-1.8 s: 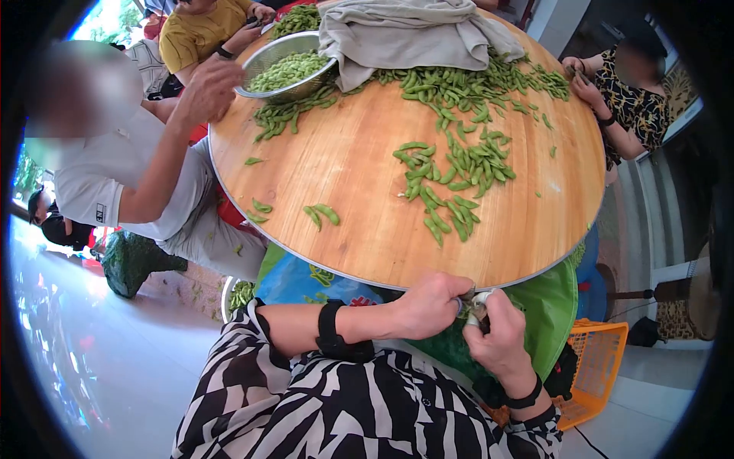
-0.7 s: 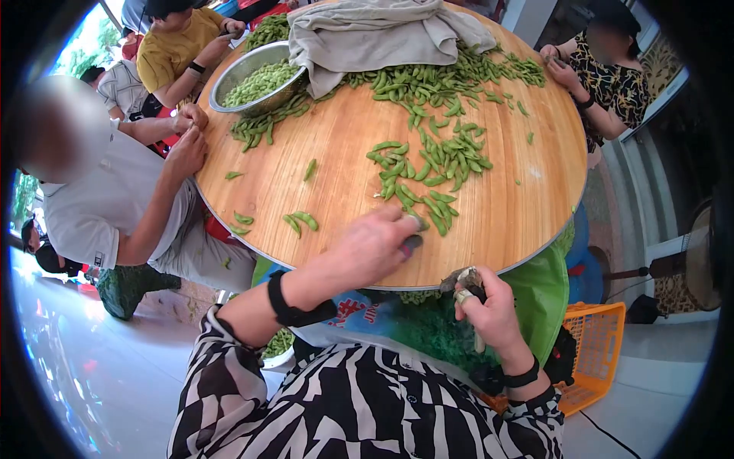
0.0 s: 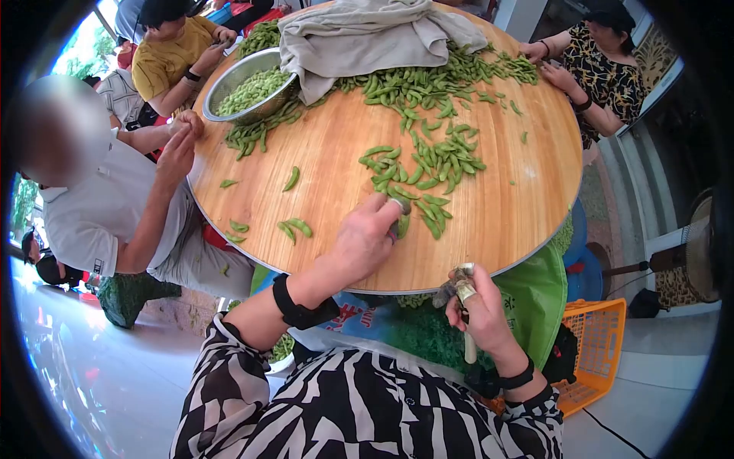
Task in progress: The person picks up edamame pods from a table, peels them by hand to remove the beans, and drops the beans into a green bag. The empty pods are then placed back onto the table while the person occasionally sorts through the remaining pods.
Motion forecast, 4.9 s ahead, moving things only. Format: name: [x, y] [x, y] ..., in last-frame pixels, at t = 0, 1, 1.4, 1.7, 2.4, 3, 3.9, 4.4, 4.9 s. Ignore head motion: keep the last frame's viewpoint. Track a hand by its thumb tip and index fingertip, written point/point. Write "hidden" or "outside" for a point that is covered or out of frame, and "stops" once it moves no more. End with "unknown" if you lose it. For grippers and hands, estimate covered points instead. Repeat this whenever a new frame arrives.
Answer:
small knife with cream handle: [466, 318] [458, 313] [457, 310] [457, 311] [450, 318] [464, 292] [461, 295] [455, 295] [456, 310]
green edamame pod: [403, 226] [439, 253] [442, 254] [442, 255] [430, 259] [440, 263] hidden hidden hidden
green edamame pod: hidden hidden hidden hidden [392, 218] [392, 218] [392, 218] [404, 224] [416, 229]
left hand: [389, 231]/[393, 212] [432, 263]/[433, 231] [434, 261]/[434, 228] [430, 259]/[429, 225] [416, 271]/[426, 251] [426, 264]/[423, 267] [393, 272]/[388, 264] [398, 229]/[391, 218] [402, 240]/[407, 227]
right hand: [463, 286]/[450, 278] [458, 275]/[438, 248] [459, 275]/[441, 247] [455, 274]/[439, 247] [444, 277]/[429, 251] [442, 269]/[448, 251] [447, 292]/[450, 276] [451, 296]/[444, 277] [452, 276]/[435, 256]

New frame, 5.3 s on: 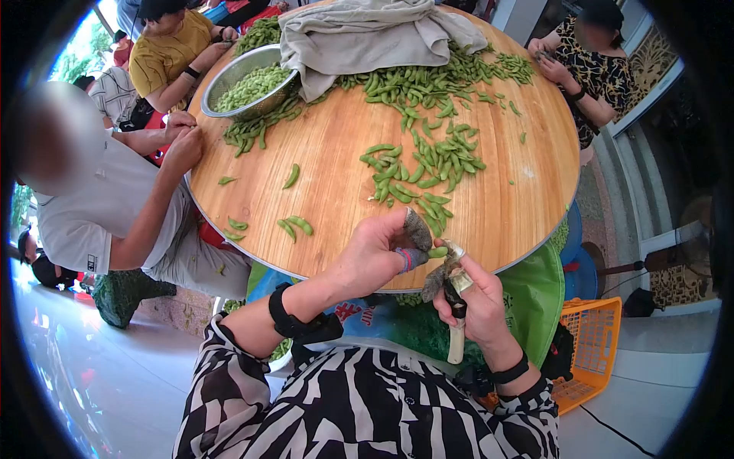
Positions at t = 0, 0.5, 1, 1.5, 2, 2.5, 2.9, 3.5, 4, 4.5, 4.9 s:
small knife with cream handle: [456, 312] [456, 313] [460, 315] [456, 320] [463, 315] [476, 280] [463, 299] [456, 299] [461, 295] [454, 299] [449, 295]
green edamame pod: [437, 252] [435, 253] [434, 260] [433, 262] [432, 266] [438, 276] [435, 279] hidden hidden hidden hidden
green edamame pod: hidden hidden hidden [367, 240] [367, 240] [367, 240] [367, 240] [351, 228] [334, 204] [320, 184] [320, 184]
left hand: [424, 257]/[428, 241] [421, 256]/[424, 244] [417, 260]/[418, 242] [404, 272]/[424, 251] [422, 264]/[429, 266] [427, 277]/[433, 274] [426, 283]/[427, 281] [335, 236]/[346, 227] [344, 209]/[349, 207] [375, 202]/[379, 189] [388, 215]/[393, 206]
right hand: [458, 272]/[436, 244] [455, 273]/[436, 247] [453, 273]/[433, 249] [452, 272]/[432, 250] [458, 275]/[439, 251] [454, 281]/[459, 271] [441, 292]/[441, 282] [441, 308]/[444, 299] [459, 303]/[450, 285] [448, 304]/[438, 280] [442, 297]/[432, 274]

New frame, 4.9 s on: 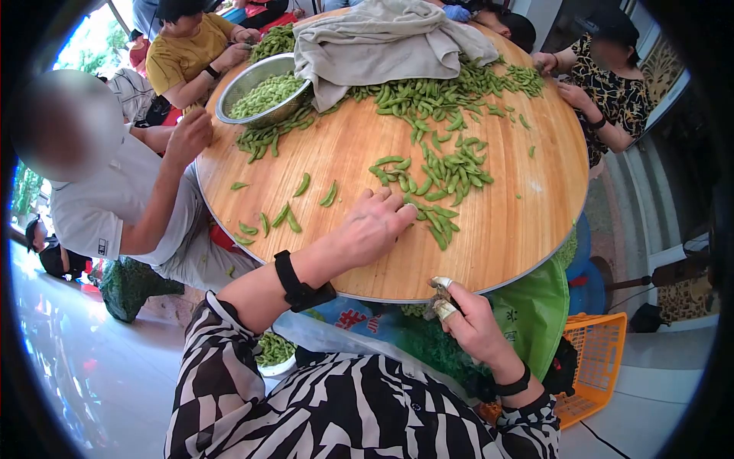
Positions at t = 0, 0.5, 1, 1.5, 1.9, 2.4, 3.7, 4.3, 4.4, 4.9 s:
small knife with cream handle: [451, 308] [459, 318] [440, 312] [439, 316] [445, 316] [472, 307] [465, 315] [456, 317] stops
green edamame pod: hidden [399, 214] [421, 249] [421, 256] [424, 263] [452, 293] hidden hidden hidden hidden
green edamame pod: hidden hidden hidden hidden hidden hidden [429, 231] [444, 255] stops
left hand: [394, 227]/[399, 218] [389, 222]/[395, 211] [406, 253]/[415, 235] [407, 263]/[414, 242] [412, 255]/[418, 241] [440, 279]/[443, 272] [415, 236]/[421, 221] [435, 260]/[433, 238] stops
right hand: [444, 309]/[435, 286] [454, 288]/[439, 262] [435, 272]/[421, 246] [434, 271]/[418, 251] [438, 277]/[426, 252] [451, 306]/[450, 277] [467, 276]/[449, 252] [456, 274]/[440, 250] stops

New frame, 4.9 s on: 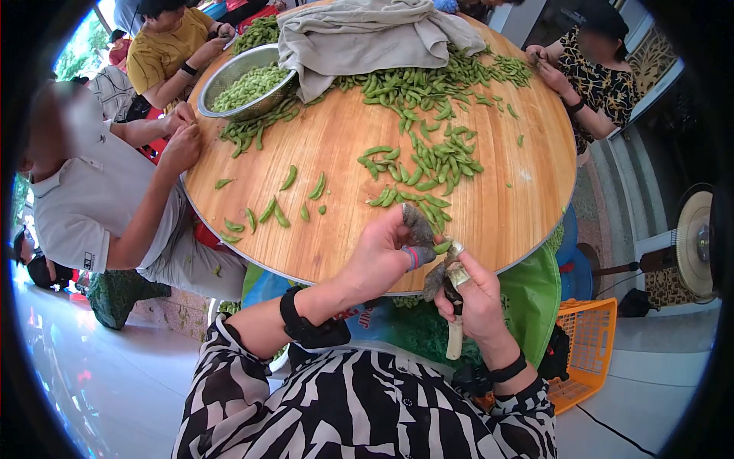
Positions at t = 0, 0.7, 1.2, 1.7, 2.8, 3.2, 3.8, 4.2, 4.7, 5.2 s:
small knife with cream handle: [455, 310] [453, 311] [444, 288] [464, 288] [463, 311] [452, 313] [452, 314] [459, 310] [464, 321] [464, 319]
green edamame pod: [442, 247] [439, 253] [434, 269] [447, 274] hidden hidden hidden hidden hidden hidden
green edamame pod: hidden hidden hidden hidden hidden [440, 244] [442, 252] [448, 254] [447, 263] [456, 257]
left hand: [431, 254]/[429, 229] [425, 257]/[422, 232] [422, 254]/[425, 251] [431, 267]/[434, 248] [386, 203]/[381, 192] [429, 255]/[429, 239] [431, 261]/[429, 240] [434, 261]/[433, 240] [438, 272]/[442, 253] [443, 252]/[440, 249]
right hand: [456, 269]/[438, 241] [450, 269]/[431, 246] [444, 280]/[435, 253] [444, 288]/[444, 267] [460, 278]/[439, 258] [453, 271]/[434, 257] [455, 270]/[437, 242] [458, 272]/[442, 246] [464, 276]/[444, 253] [463, 275]/[446, 252]

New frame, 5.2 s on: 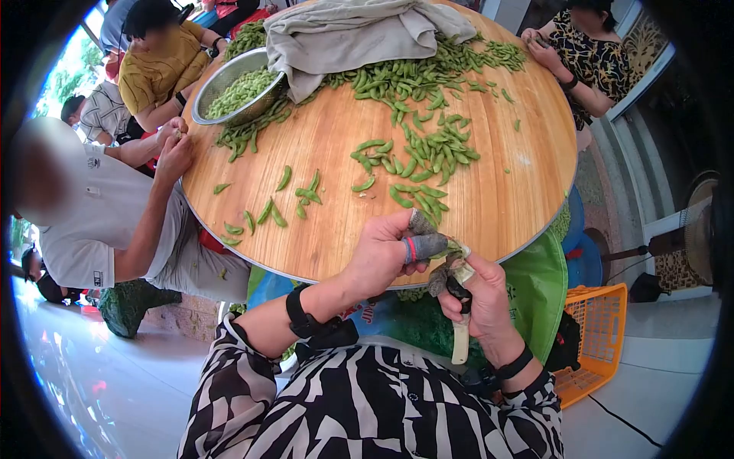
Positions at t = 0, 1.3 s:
green edamame pod: [451, 247] [457, 277]
left hand: [436, 242]/[434, 240] [452, 291]/[456, 268]
right hand: [459, 265]/[441, 243] [465, 281]/[456, 279]

